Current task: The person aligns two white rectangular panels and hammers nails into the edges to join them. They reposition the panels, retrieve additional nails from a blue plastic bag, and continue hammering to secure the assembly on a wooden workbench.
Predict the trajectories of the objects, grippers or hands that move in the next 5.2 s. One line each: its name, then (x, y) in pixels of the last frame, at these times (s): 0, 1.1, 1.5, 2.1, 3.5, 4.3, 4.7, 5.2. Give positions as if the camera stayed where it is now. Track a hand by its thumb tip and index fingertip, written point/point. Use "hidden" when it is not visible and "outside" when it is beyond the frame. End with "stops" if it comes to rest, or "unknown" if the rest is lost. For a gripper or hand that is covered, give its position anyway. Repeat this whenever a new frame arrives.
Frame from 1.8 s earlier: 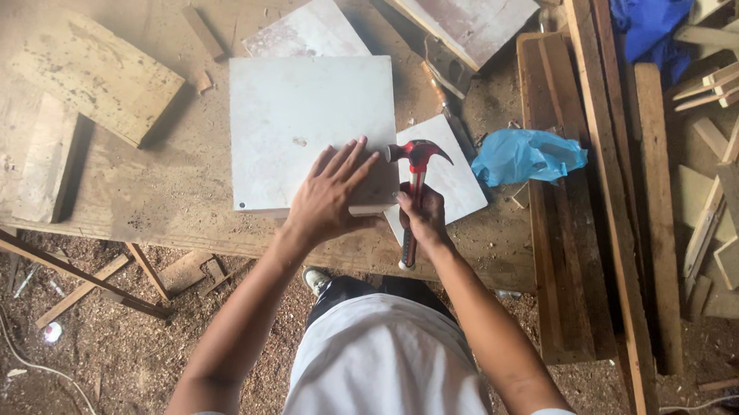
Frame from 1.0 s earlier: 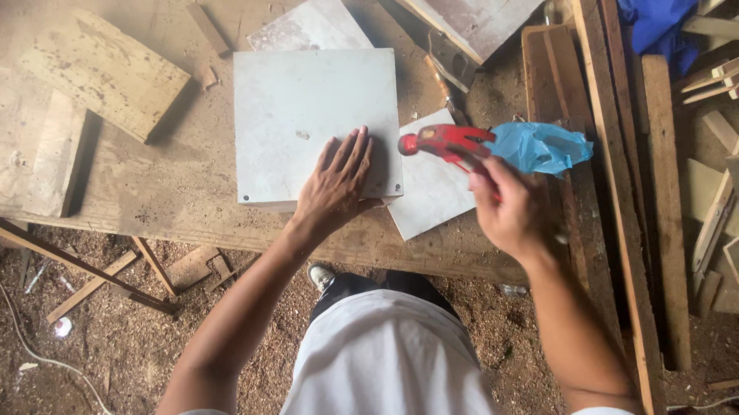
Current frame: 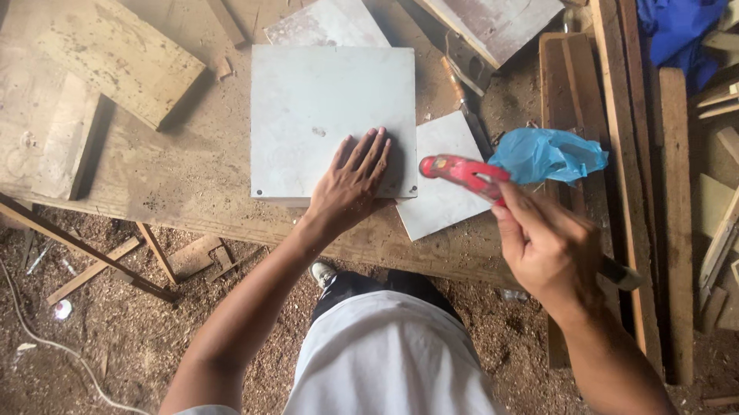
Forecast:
red claw hammer: (514, 205) (457, 187) (437, 190) (438, 191) (544, 190) (479, 202) (471, 218) (476, 215)
right hand: (500, 201)/(504, 178) (433, 196)/(439, 184) (413, 197)/(423, 192) (411, 198)/(422, 195) (519, 186)/(524, 164) (471, 207)/(474, 182) (456, 217)/(456, 191) (470, 208)/(471, 192)

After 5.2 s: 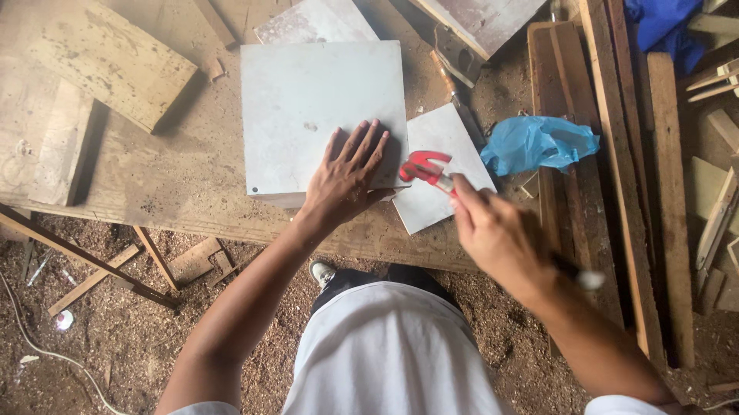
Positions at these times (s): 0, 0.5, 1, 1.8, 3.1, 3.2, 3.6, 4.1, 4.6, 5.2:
red claw hammer: (471, 202) (469, 203) (485, 195) (507, 168) (433, 183) (432, 184) (431, 181) (430, 181) (426, 178) (423, 182)
right hand: (465, 195)/(466, 180) (468, 192)/(471, 182) (471, 192)/(474, 180) (499, 178)/(503, 162) (412, 191)/(419, 196) (412, 191)/(418, 196) (410, 188)/(417, 191) (409, 185)/(412, 184) (408, 186)/(415, 190) (406, 183)/(410, 194)

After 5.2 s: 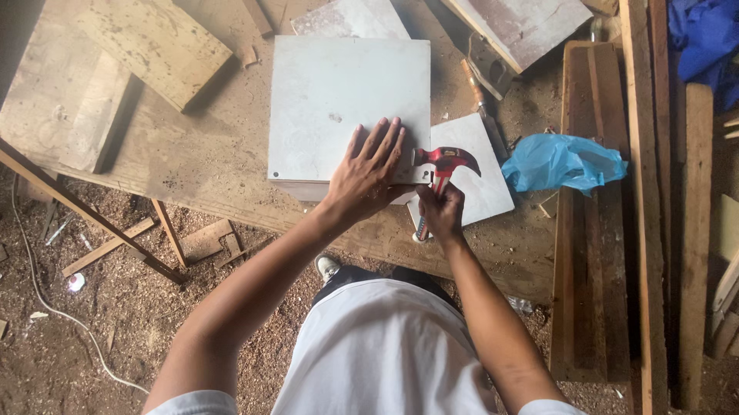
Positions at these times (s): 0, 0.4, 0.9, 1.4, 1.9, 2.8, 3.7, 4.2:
red claw hammer: (436, 187) (438, 186) (439, 188) (496, 165) (441, 185) (442, 190) (528, 195) (545, 177)
left hand: (416, 193)/(400, 128) (414, 196)/(401, 132) (413, 196)/(407, 135) (411, 197)/(422, 145) stops
right hand: (419, 186)/(422, 198) (417, 190)/(421, 200) (418, 192)/(423, 199) (492, 180)/(489, 180) (417, 193)/(425, 173) (422, 190)/(426, 177) (506, 193)/(510, 179) (530, 178)/(539, 167)

